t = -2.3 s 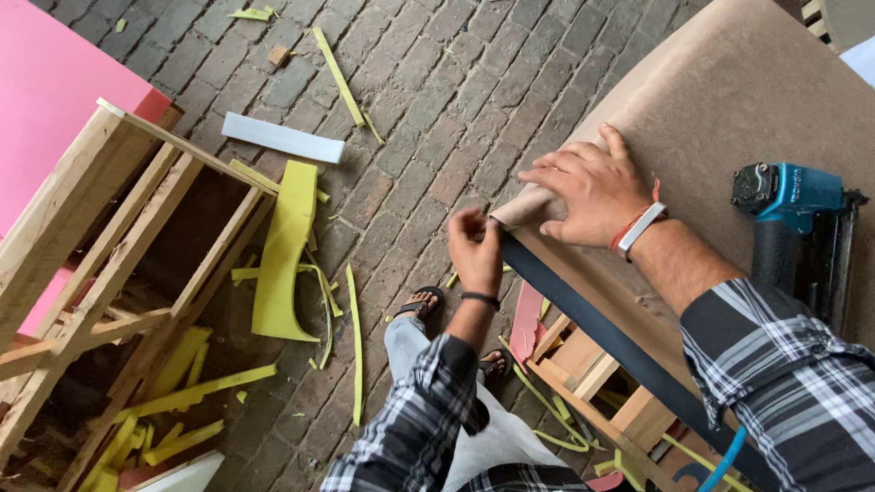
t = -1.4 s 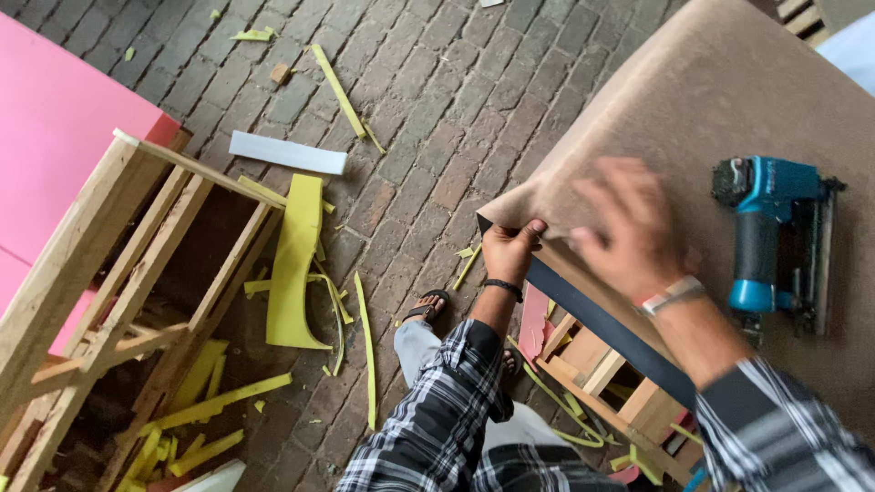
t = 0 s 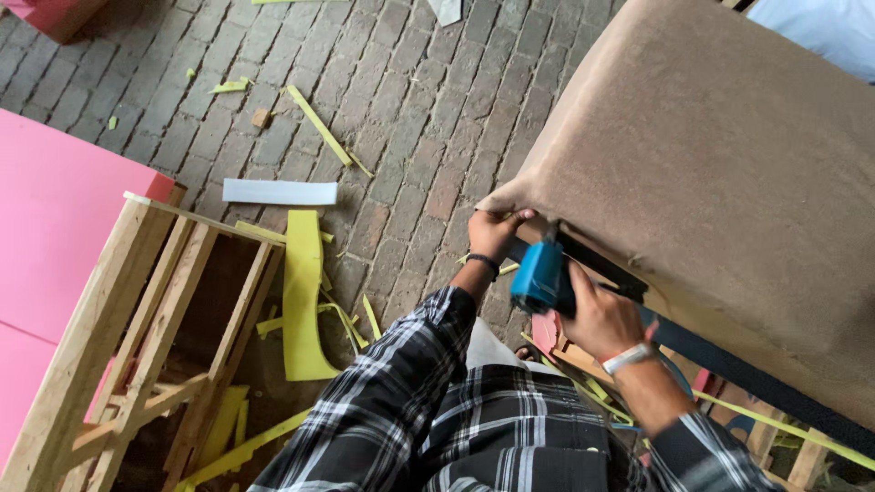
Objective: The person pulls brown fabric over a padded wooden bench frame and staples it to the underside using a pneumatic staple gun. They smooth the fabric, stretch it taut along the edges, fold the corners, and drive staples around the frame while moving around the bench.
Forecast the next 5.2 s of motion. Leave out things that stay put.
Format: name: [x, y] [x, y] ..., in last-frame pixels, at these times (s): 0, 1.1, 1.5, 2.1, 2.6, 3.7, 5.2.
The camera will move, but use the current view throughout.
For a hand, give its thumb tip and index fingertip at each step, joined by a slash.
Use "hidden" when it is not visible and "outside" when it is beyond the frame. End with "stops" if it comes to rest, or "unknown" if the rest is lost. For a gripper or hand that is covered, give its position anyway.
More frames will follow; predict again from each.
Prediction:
blue pneumatic staple gun: [563, 273] [682, 184] stops
brown upholstery fabric: [711, 184] [666, 168] [682, 186] [642, 253] [660, 225] [640, 198] [639, 221]
left hand: [531, 209]/[518, 201] [512, 236]/[519, 232] [520, 241]/[522, 239] [489, 226]/[506, 229] [563, 178]/[598, 169] [563, 198]/[599, 187] [573, 195]/[615, 149]
right hand: [557, 314]/[575, 261] [553, 210]/[543, 206] [537, 254]/[550, 235] [505, 271]/[515, 269] [490, 251]/[507, 249] [568, 212]/[582, 205] [608, 219]/[609, 223]

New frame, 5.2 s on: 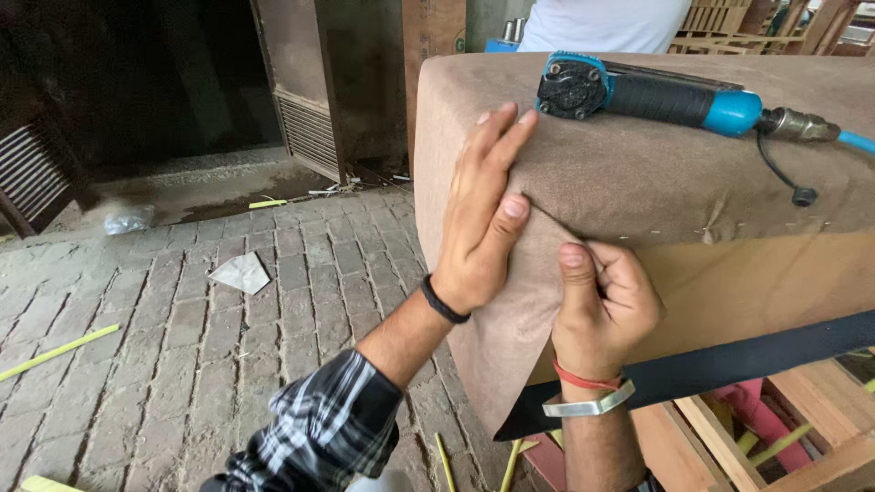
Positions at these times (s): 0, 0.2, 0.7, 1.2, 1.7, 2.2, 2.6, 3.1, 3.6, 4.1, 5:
blue pneumatic staple gun: [643, 96] [643, 96] [643, 96] [642, 110] [655, 319] [660, 386] outside outside outside outside outside
brown upholstery fabric: [615, 191] [604, 185] [603, 177] [628, 188] [625, 163] [606, 177] [517, 259] [507, 271] [505, 280] [503, 271] [511, 268]
left hand: [528, 205]/[522, 128] [542, 220]/[497, 145] [572, 243]/[472, 147] [589, 240]/[484, 153] [578, 246]/[483, 159] [534, 294]/[481, 188] [466, 287]/[452, 226] [451, 309]/[441, 257] [467, 359]/[444, 304] [514, 390]/[456, 326] [524, 383]/[458, 321]
right hand: [572, 246]/[574, 256] [573, 243]/[579, 254] [634, 198]/[647, 193] [620, 168]/[661, 67] [621, 348]/[654, 367] [624, 421]/[650, 425] outside [541, 491]/[553, 443] [504, 405]/[506, 386] [511, 391]/[523, 377] outside

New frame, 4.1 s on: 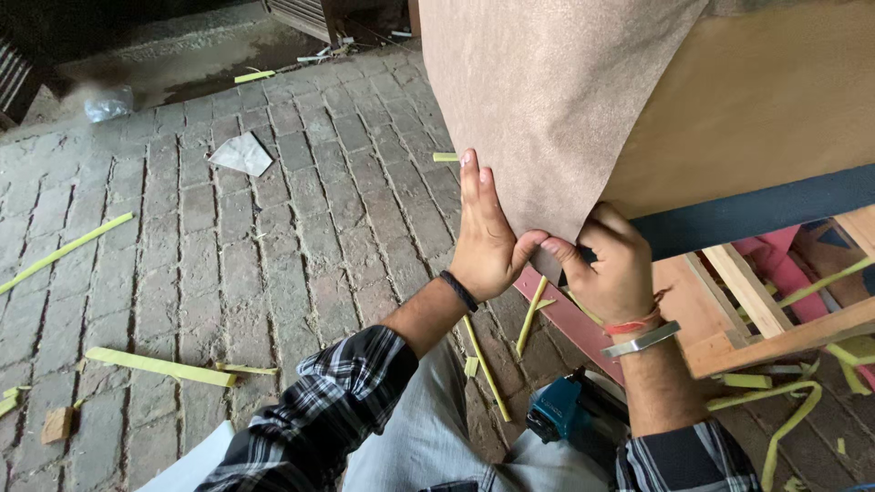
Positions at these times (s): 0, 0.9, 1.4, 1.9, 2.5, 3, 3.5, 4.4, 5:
blue pneumatic staple gun: [577, 421] [611, 345] [673, 288] [821, 61] [781, 188] [728, 195] [698, 236] [625, 279] [600, 297]
brown upholstery fabric: [540, 96] [548, 93] [581, 21] outside outside outside outside [577, 12] [543, 58]
left hand: [547, 238]/[482, 168] [555, 232]/[484, 163] [530, 207]/[482, 124] [546, 73]/outside [632, 126]/[570, 13] [624, 140]/[577, 11] [515, 137]/[488, 63] [582, 204]/[543, 122] [514, 260]/[515, 162]
right hand: [545, 236]/[559, 221] [585, 373]/[604, 371] [621, 293]/[645, 292] [631, 124]/[696, 102] [692, 217]/[745, 187] [690, 240]/[723, 192] [666, 264]/[699, 271] [619, 291]/[644, 240] [599, 310]/[614, 267]

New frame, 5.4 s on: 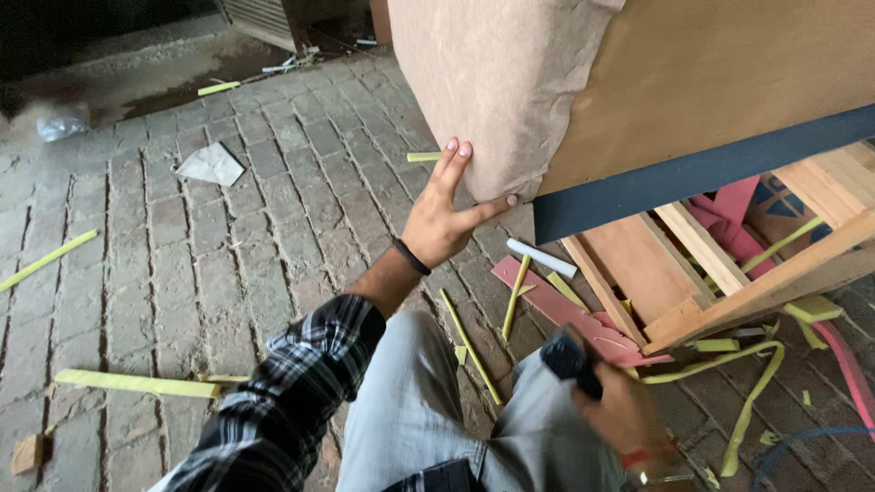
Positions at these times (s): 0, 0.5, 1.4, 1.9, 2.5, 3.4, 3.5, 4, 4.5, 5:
blue pneumatic staple gun: [574, 362] [562, 396] [559, 393] [559, 393] [565, 381] [575, 240] [579, 240] [555, 243] [665, 280] [743, 272]
brown upholstery fabric: [499, 82] [497, 89] [506, 76] [515, 64] [509, 59] [501, 47] [501, 48] [499, 46] [512, 19] outside
left hand: [474, 209]/[511, 198] [485, 207]/[513, 210] [482, 213]/[482, 173] [530, 207]/[508, 104] [534, 189]/[468, 87] [513, 181]/[448, 76] [515, 183]/[449, 78] [506, 195]/[453, 88] [512, 194]/[502, 138] [635, 139]/[635, 132]
right hand: [573, 388]/[584, 344] [560, 365]/[573, 346] [556, 169]/[541, 192] [555, 166]/[546, 189] [556, 416]/[587, 371] [537, 253]/[542, 243] [537, 252]/[539, 245] [513, 251]/[525, 238] [602, 273]/[596, 278] [658, 255]/[673, 252]

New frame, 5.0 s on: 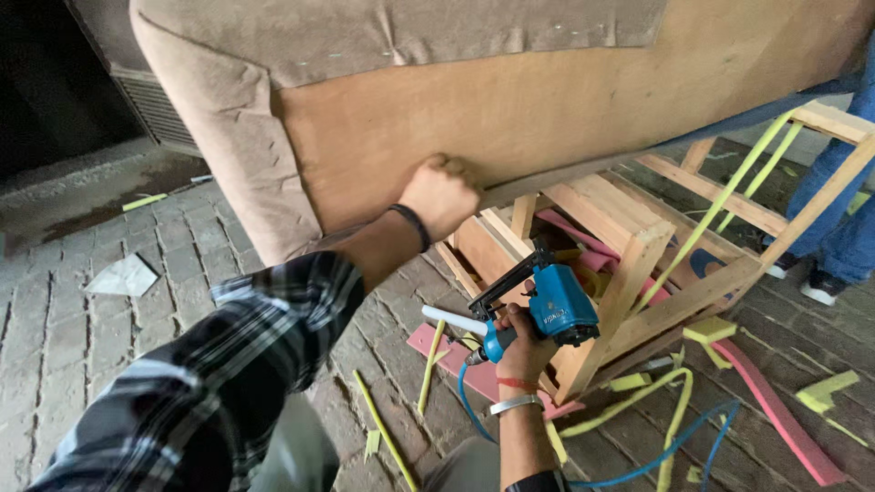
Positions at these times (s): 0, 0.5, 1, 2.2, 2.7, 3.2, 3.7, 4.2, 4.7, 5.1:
blue pneumatic staple gun: [544, 303] [529, 241] [525, 232] [420, 268] [387, 277] [431, 284] [575, 253] [624, 109] outside [559, 10]
brown upholstery fabric: [287, 75] [275, 70] [270, 69] [266, 86] [260, 63] outside stops
left hand: [463, 201]/[463, 196] [458, 219]/[449, 209] [451, 212]/[445, 205] [352, 217]/[349, 207] [295, 185]/[313, 153] [304, 160]/[294, 98] [275, 157]/[297, 99] [348, 219]/[340, 137] [361, 147]/[358, 96] [399, 110]/[388, 73]
right hand: [511, 299]/[526, 294] [508, 248]/[522, 238] [504, 246]/[513, 232] [402, 283]/[415, 270] [368, 294]/[380, 292] [414, 303]/[426, 295] [534, 296]/[566, 282] [572, 240]/[592, 267] [468, 121]/[480, 133] [538, 128]/[557, 144]

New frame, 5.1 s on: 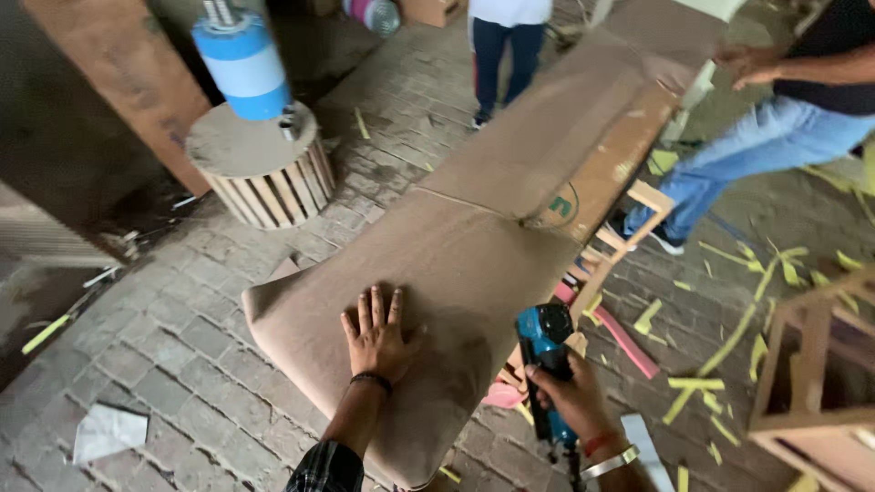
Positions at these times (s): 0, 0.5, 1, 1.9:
blue pneumatic staple gun: [547, 358] [534, 343] [473, 323] [481, 358]
left hand: [424, 330]/[396, 291] [459, 346]/[448, 304] [420, 366]/[399, 321] [411, 336]/[427, 304]
right hand: [530, 367]/[538, 368] [525, 367]/[526, 349] [464, 362]/[463, 315] [455, 391]/[474, 347]

